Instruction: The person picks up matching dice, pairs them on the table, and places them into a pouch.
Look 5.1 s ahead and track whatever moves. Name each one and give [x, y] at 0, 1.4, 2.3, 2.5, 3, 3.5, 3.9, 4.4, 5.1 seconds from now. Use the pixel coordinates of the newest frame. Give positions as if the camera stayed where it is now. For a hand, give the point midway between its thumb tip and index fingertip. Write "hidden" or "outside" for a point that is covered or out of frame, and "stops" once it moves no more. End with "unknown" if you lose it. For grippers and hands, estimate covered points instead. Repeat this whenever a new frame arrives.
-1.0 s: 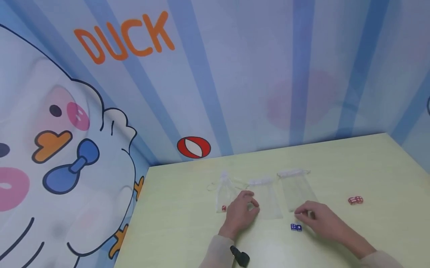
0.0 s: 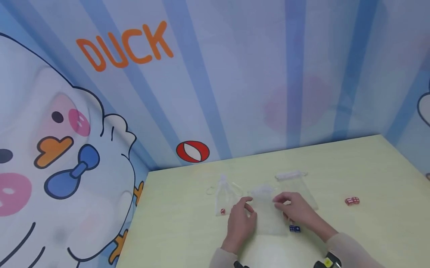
blue die: [298, 229] [298, 229] [298, 229] [298, 229] [298, 229] [297, 228] [298, 218] [285, 194] [269, 205]
left hand: [249, 199] [255, 202] [260, 199] [256, 192] [252, 191] [252, 194] stops
right hand: [269, 197] [270, 196] [272, 195] [278, 193] [291, 219] [291, 223] [290, 214] [279, 192] [272, 189]

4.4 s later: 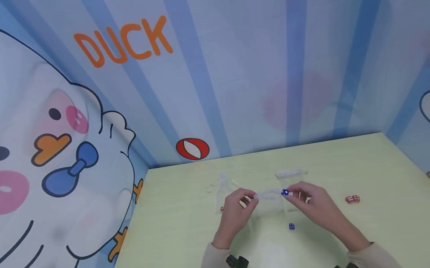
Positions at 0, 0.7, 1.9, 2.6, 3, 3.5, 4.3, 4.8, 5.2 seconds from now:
blue die: [286, 193] [269, 203] [270, 209] [271, 209] [271, 209] [271, 209] [272, 207] [273, 205] [272, 215]
blue die: [292, 226] [292, 226] [292, 225] [292, 225] [288, 211] [279, 191] [266, 207] [265, 207] [265, 216]
left hand: [254, 193] [255, 193] [255, 195] [255, 195] [255, 195] [255, 194] [254, 194] [240, 193] [233, 193]
right hand: [280, 191] [272, 187] [283, 220] [284, 219] [279, 206] [272, 188] [281, 192] [295, 187] [295, 187]

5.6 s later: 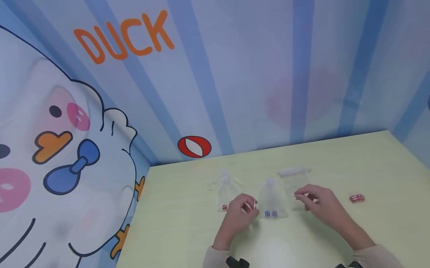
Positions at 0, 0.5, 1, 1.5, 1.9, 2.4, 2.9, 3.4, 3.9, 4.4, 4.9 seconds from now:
blue die: [275, 214] [277, 215] hidden hidden hidden [259, 199] stops
blue die: [267, 214] hidden hidden hidden hidden [255, 199] stops
sheer white drawstring pouch: [272, 200] [276, 198] [265, 191] [256, 186] [257, 183] [257, 188] stops
left hand: [252, 203] [274, 211] [262, 202] [257, 197] [263, 192] [284, 192] [291, 190] stops
right hand: [289, 191] [288, 193] [291, 192] [298, 193] [303, 194] [310, 198] [315, 199] [344, 190] [347, 191] [350, 191] [341, 189]

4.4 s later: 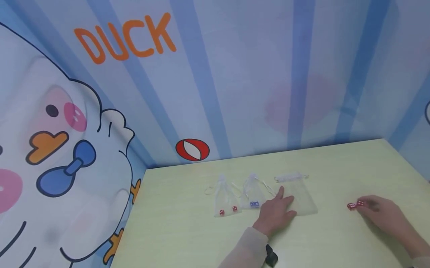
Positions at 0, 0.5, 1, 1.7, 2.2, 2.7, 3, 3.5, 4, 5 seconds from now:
red die: [361, 203] [353, 200] [322, 217] [302, 233] stops
red die: [351, 206] [351, 206] [351, 206] [351, 206] [351, 206] [351, 206] [351, 205] [350, 206] [345, 206] [314, 227]
right hand: [347, 198] [338, 196] [310, 212] [292, 228] [296, 225] [334, 198] [340, 198] [338, 200] [333, 201] [303, 222]

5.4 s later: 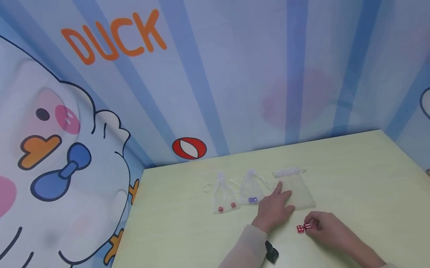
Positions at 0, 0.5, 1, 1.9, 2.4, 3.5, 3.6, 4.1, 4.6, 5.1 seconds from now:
left hand: [287, 193] [287, 193] [286, 192] [277, 177] [280, 186] [280, 182] [280, 182] stops
right hand: [298, 221] [299, 217] [305, 187] [301, 185] [299, 187] [300, 184] [303, 185] [301, 213] [297, 221] [298, 219]

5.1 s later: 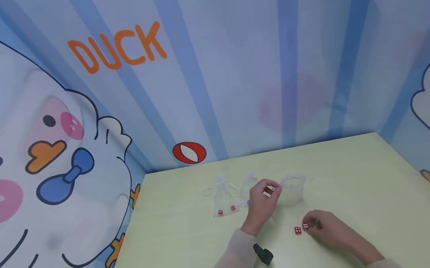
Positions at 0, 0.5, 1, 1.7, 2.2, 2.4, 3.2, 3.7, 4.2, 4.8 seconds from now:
red die: [298, 230] [298, 230] [298, 230] [298, 230] [298, 230] [298, 230] [298, 229] [298, 226] [298, 207] [297, 180]
red die: [306, 226] [311, 205] [307, 182] [296, 193] [292, 198] stops
right hand: [296, 221] [301, 203] [297, 181] [291, 174] [293, 176] [293, 182] [287, 224] [290, 221] [288, 203] [289, 179]

